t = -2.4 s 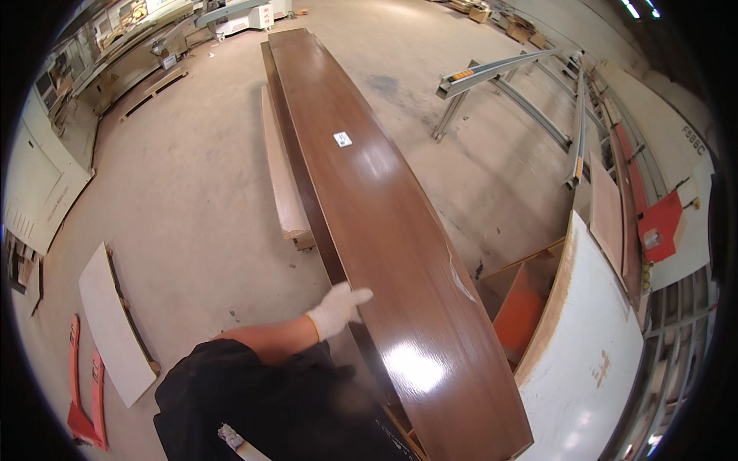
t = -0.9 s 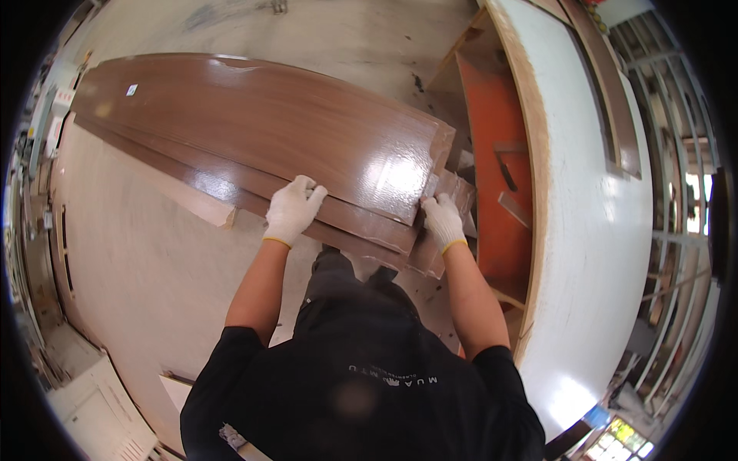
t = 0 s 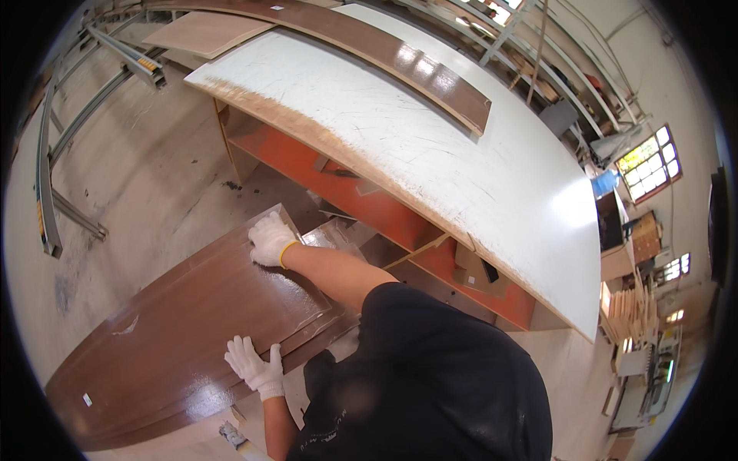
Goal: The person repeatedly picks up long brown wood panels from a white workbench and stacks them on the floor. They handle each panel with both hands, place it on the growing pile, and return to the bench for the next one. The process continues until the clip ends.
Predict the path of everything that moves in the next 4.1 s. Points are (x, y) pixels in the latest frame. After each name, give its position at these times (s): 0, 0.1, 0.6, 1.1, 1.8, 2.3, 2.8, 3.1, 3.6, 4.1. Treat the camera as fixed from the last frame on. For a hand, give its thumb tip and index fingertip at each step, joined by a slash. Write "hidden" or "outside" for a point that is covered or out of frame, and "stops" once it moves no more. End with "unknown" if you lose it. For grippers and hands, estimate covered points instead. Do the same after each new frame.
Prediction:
long brown wood panel: (167, 337) (171, 336) (162, 360) stops
long brown wood panel: (352, 35) (352, 35) (367, 37) (408, 51) (436, 84) (462, 122) (454, 124) (451, 119) (466, 185) (437, 187)
left hand: (273, 349)/(246, 339) (273, 353)/(248, 342) (326, 289)/(314, 279) (394, 159)/(378, 153) (392, 160)/(373, 150) (392, 158)/(373, 150) (394, 163)/(378, 153) (393, 161)/(381, 152) (384, 150)/(367, 135) (364, 90)/(347, 82)
right hand: (254, 252)/(259, 242) (259, 256)/(262, 244) (420, 122)/(421, 106) (465, 146)/(471, 130) (522, 206)/(525, 185) (561, 243)/(565, 231) (529, 156)/(530, 157) (479, 112)/(482, 112) (526, 210)/(526, 204) (432, 143)/(434, 126)

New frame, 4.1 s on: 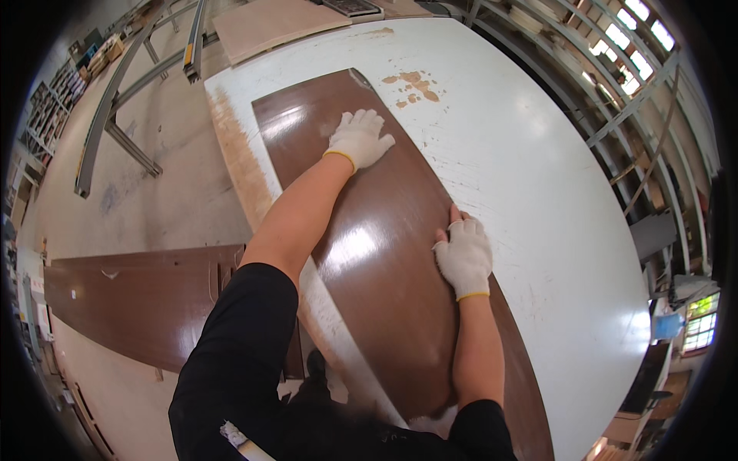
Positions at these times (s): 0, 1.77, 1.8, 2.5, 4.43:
long brown wood panel: (409, 311) (394, 362) (394, 363) (429, 418) (470, 459)
brown edge banding strip: hidden (511, 194) (517, 198) (567, 319) (596, 411)
left hand: (390, 138)/(377, 120) (500, 216)/(486, 208) (499, 225)/(481, 218) (661, 259)/(652, 269) (579, 409)/(570, 419)
right hand: (450, 243)/(468, 218) (433, 261)/(441, 254) (431, 260)/(438, 255) (507, 375)/(518, 376) outside

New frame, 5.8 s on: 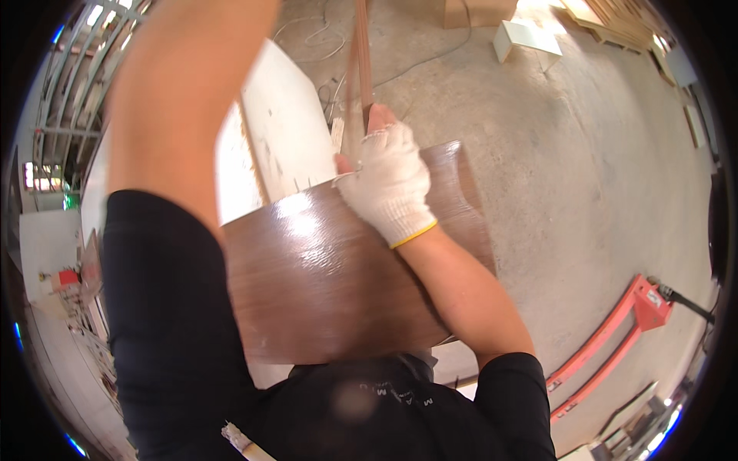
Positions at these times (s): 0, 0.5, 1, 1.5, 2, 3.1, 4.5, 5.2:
long brown wood panel: (294, 288) (191, 289) stops
brown edge banding strip: (363, 52) (418, 64) (285, 151) (126, 340) (195, 395) (27, 259) hidden hidden
long brown wood panel: hidden (94, 290) (94, 290) (94, 290) (94, 290) (94, 290) (100, 267) (102, 295)
right hand: (345, 159)/(379, 116) (401, 80)/(408, 73) unknown

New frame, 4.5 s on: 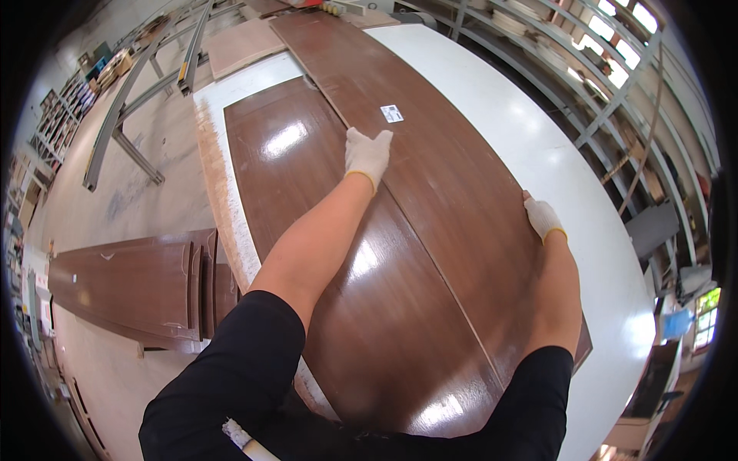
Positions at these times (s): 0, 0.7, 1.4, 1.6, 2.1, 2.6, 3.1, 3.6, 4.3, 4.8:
long brown wood panel: (432, 161) (420, 219) (205, 311) (122, 330) (86, 341) (103, 319) (90, 291) (106, 287) (116, 287) (116, 287)
long brown wood panel: hidden (222, 38) (222, 38) (222, 38) (222, 38) (222, 38) (222, 38) (222, 38) (404, 89) (421, 110)
left hand: (385, 134)/(350, 133) (353, 201)/(364, 199) (139, 291)/(153, 272) (92, 312)/(102, 291) (82, 348)/(86, 334) (111, 345)/(114, 340) (90, 306)/(98, 305) (121, 305)/(114, 305) (214, 254)/(212, 234) (372, 123)/(381, 135)
right hand: (524, 193)/(531, 206) (574, 354)/(568, 373) (588, 383)/(588, 392) (514, 393)/(538, 405) (167, 234)/(222, 250) (169, 223)/(187, 226) (123, 228)/(138, 224) (124, 279)/(125, 265) (515, 236)/(524, 228) (563, 309)/(555, 308)

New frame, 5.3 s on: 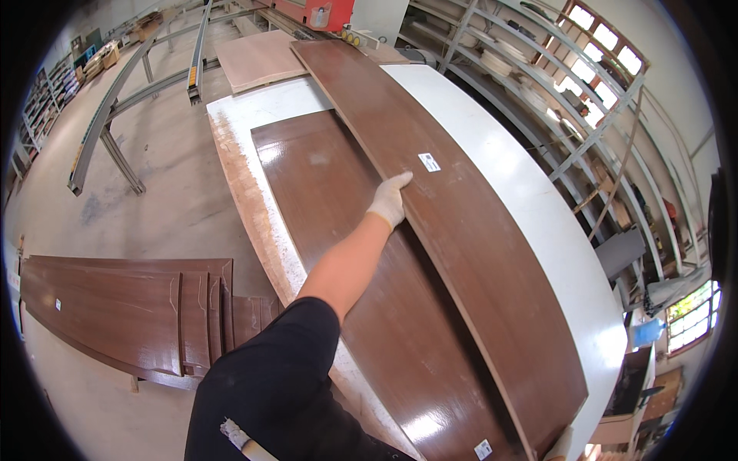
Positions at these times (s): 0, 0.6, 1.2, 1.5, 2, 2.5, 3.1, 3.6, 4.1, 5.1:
long brown wood panel: (415, 334) (415, 334) (415, 334) (415, 334) (415, 334) (415, 334) (415, 334) (415, 334) (443, 331) (531, 285)
long brown wood panel: (450, 196) (364, 287) (99, 325) (76, 343) (69, 324) (66, 321) (105, 314) (104, 304) stops
left hand: (406, 169)/(417, 169) (307, 265)/(319, 257) (95, 343)/(98, 333) (84, 353)/(86, 348) (90, 340)/(93, 338) (93, 345)/(96, 347) (138, 360)/(134, 351) (186, 337)/(181, 319) (369, 292)/(378, 267) (442, 234)/(441, 213)
right hand: (569, 426)/(560, 424) outside (498, 406)/(495, 399) (447, 379)/(455, 369) (305, 345)/(308, 344) (252, 334)/(260, 322) (218, 331)/(224, 311) (315, 374)/(316, 346) outside/(496, 454) (546, 367)/(559, 353)

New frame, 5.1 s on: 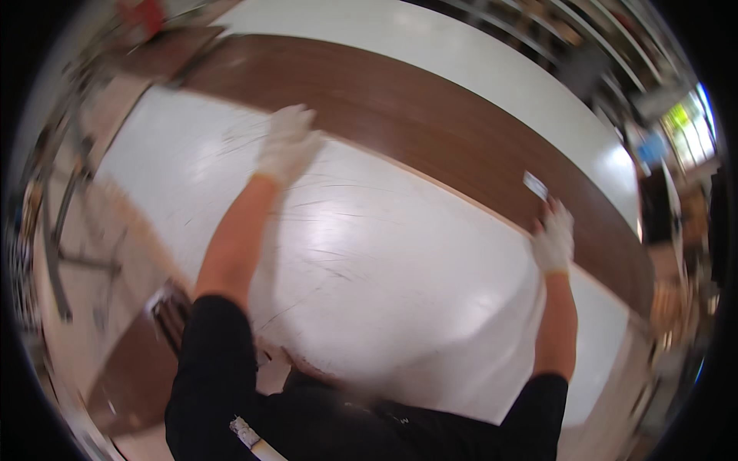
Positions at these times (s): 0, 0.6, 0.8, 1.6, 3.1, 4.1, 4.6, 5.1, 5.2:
long brown wood panel: (444, 133) (485, 165) stops
long brown wood panel: (167, 52) (167, 52) (167, 52) (167, 52) (314, 83) (337, 224) (359, 275) (192, 295) (165, 306)
left hand: (314, 134)/(306, 113) (288, 168)/(282, 168) (280, 165)/(277, 161) (113, 332)/(119, 322) (234, 250)/(230, 246) (349, 307)/(374, 295) (304, 318)/(313, 301) (182, 427)/(174, 405) (172, 437)/(162, 417)
right hand: (539, 223)/(547, 201) (492, 262)/(508, 240) outside (227, 374)/(221, 369) (447, 103)/(460, 94) (497, 229)/(510, 243) (555, 334)/(556, 342) (562, 300)/(559, 296) (487, 278)/(509, 274)

